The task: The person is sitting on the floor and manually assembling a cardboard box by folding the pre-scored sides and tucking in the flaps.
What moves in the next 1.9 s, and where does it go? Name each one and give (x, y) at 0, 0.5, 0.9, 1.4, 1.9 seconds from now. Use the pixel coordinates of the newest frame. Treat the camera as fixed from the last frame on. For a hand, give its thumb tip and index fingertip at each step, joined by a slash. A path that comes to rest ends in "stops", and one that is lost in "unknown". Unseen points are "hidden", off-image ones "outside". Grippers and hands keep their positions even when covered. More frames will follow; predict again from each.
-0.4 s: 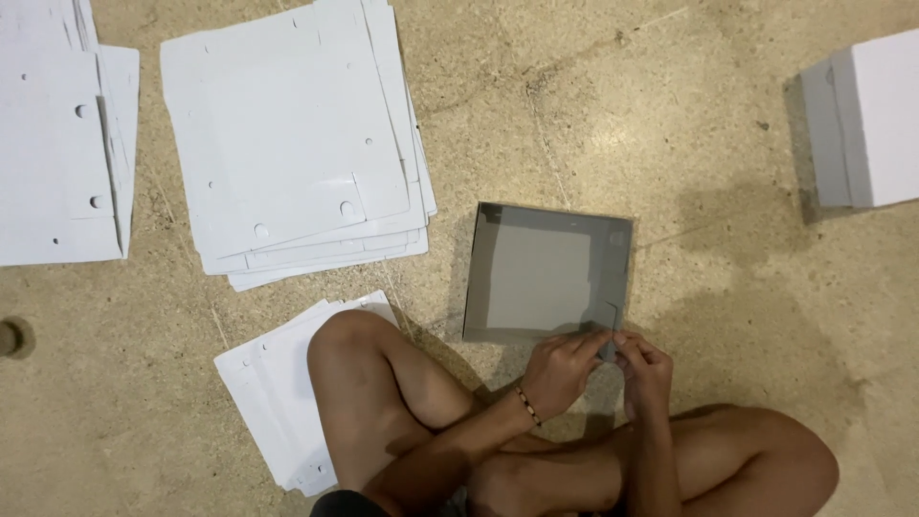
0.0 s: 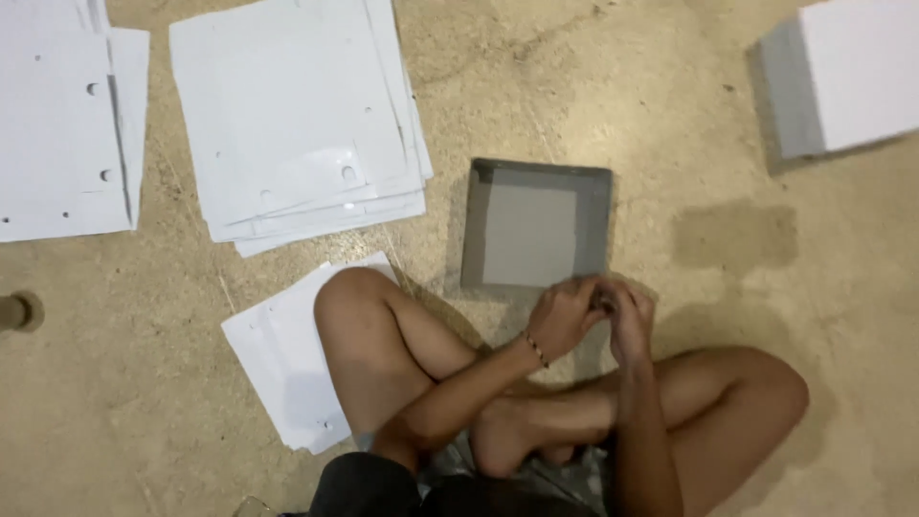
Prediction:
open grey cardboard box: (536, 230) (541, 247) (580, 264) (588, 276) (573, 256)
left hand: (602, 313)/(603, 283) (593, 312)/(594, 295) (583, 351)/(589, 336) (575, 372)/(576, 356) (540, 335)/(541, 324)
right hand: (612, 280)/(601, 286) (615, 314)/(605, 303) (664, 310)/(684, 300) (645, 309)/(686, 292) (650, 295)/(657, 290)

